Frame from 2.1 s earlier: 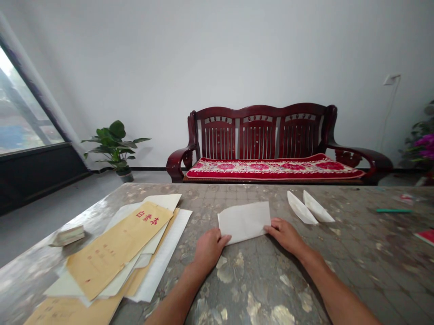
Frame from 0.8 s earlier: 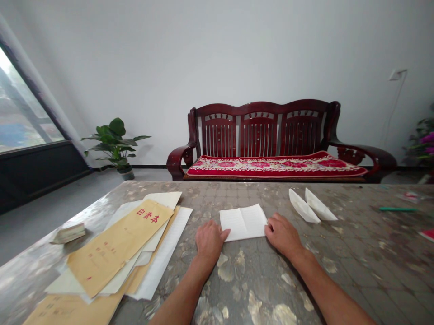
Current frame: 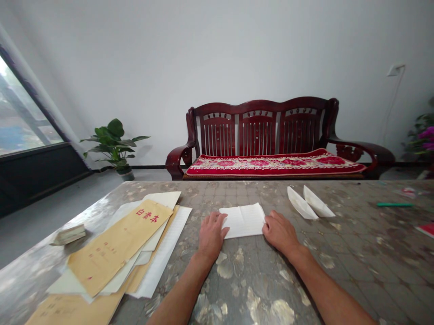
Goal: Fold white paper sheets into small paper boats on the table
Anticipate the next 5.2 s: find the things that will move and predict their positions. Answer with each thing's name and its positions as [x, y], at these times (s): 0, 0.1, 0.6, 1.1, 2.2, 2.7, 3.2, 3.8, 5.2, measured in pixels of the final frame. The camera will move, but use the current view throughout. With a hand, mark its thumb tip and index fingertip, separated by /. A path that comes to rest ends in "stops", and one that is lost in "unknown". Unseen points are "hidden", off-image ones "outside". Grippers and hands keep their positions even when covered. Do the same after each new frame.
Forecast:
white paper sheet: [242, 221] [243, 220] [243, 220] [243, 219] [244, 221] [245, 221] [244, 216] [243, 221] [242, 232]
left hand: [226, 228]/[227, 218] [227, 228]/[233, 221] [239, 227]/[236, 223] [246, 231]/[243, 215] [222, 234]/[226, 219] [226, 211]/[223, 204] [225, 208]/[223, 208] [214, 227]/[222, 226] [224, 249]/[230, 260]
right hand: [268, 223]/[267, 227] [268, 224]/[267, 227] [270, 224]/[271, 223] [260, 225]/[249, 216] [270, 226]/[269, 213] [265, 228]/[265, 211] [266, 226]/[266, 205] [266, 226]/[256, 224] [266, 226]/[264, 200]

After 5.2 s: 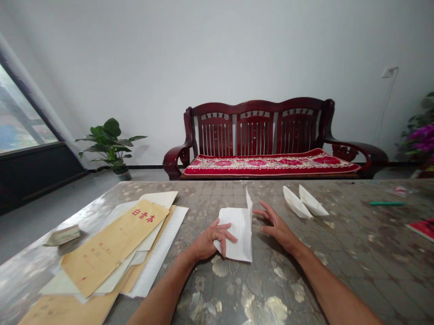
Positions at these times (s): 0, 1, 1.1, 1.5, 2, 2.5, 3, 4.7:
white paper sheet: [237, 231] [245, 223] [244, 224] [244, 216] [242, 217] [242, 215] [242, 217] [245, 220]
left hand: [220, 248]/[225, 259] [225, 239]/[228, 227] [223, 237]/[228, 237] [225, 240]/[229, 230] [222, 227]/[223, 231] [223, 223]/[220, 227] [223, 221]/[220, 215] [235, 224]/[238, 218]
right hand: [262, 225]/[260, 200] [266, 220]/[263, 216] [265, 222]/[263, 220] [264, 220]/[264, 222] [259, 227]/[260, 232] [263, 223]/[264, 203] [267, 224]/[258, 213] [265, 228]/[259, 219]

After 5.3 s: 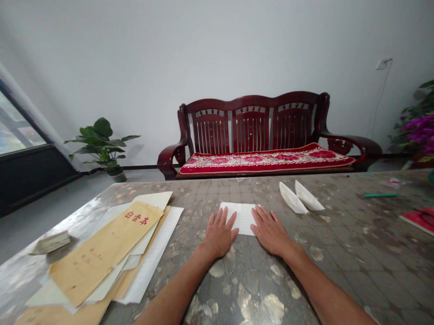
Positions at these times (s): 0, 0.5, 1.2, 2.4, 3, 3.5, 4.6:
white paper sheet: [240, 218] [241, 218] [229, 197] [228, 222] [229, 222] [239, 221] [243, 235]
left hand: [236, 229]/[235, 213] [217, 222]/[215, 211] [212, 208]/[213, 208] [223, 242]/[228, 244] [224, 242]/[228, 234] [222, 227]/[227, 223] [221, 232]/[221, 234]
right hand: [252, 226]/[251, 210] [262, 222]/[262, 208] [261, 216]/[264, 198] [244, 233]/[248, 242] [243, 232]/[247, 240] [251, 231]/[241, 232] [250, 224]/[249, 225]

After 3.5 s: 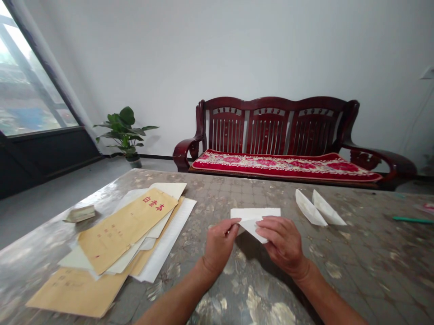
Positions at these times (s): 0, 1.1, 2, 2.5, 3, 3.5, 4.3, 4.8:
white paper sheet: [254, 222] [254, 236] [257, 245] [251, 248] [251, 247] [258, 242] [263, 242] [264, 242]
left hand: [235, 225]/[241, 222] [232, 230]/[232, 232] [235, 229]/[237, 234] [236, 233]/[238, 234] [234, 232]/[235, 237] [239, 244]/[242, 245] [245, 249]/[250, 249] [245, 251]/[253, 249]
right hand: [266, 234]/[258, 233] [263, 227]/[261, 228] [268, 230]/[261, 232] [270, 249]/[251, 243] [270, 249]/[253, 251] [267, 232]/[256, 233] [271, 230]/[261, 229] [282, 228]/[269, 226]

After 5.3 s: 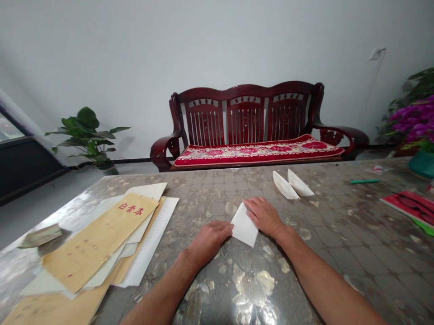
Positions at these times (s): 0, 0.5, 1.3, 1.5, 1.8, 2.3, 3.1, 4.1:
white paper sheet: [245, 225] [245, 226] [244, 228] [245, 226] [243, 228] [246, 225] [235, 216] [231, 211]
left hand: [231, 235]/[236, 234] [238, 248]/[239, 238] [241, 262]/[246, 241] [242, 265]/[248, 244] [247, 276]/[254, 248] [239, 248]/[243, 231] [216, 214]/[217, 222] [211, 228]/[222, 220]
right hand: [248, 211]/[243, 202] [248, 211]/[241, 204] [241, 219]/[234, 206] [244, 212]/[239, 200] [240, 217]/[236, 203] [250, 203]/[247, 196] [253, 203]/[247, 196] [238, 224]/[231, 227]

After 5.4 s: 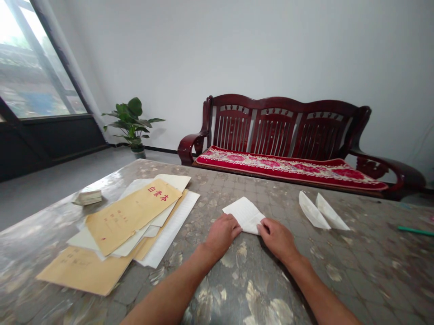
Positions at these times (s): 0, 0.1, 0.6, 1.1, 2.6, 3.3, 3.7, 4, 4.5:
white paper sheet: [245, 216] [245, 215] [244, 215] [244, 215] [243, 219] [238, 221] [241, 222] [241, 221] [244, 218]
left hand: [241, 229]/[238, 233] [241, 228]/[238, 233] [239, 226]/[235, 229] [237, 226]/[235, 228] [242, 246]/[245, 239] [233, 262]/[244, 229] [226, 246]/[244, 234] [230, 252]/[248, 234] [245, 237]/[248, 237]
right hand: [260, 225]/[263, 234] [259, 224]/[262, 232] [260, 225]/[261, 228] [260, 225]/[261, 227] [271, 219]/[271, 208] [260, 228]/[251, 225] [263, 227]/[254, 222] [264, 228]/[254, 221] [260, 229]/[254, 229]

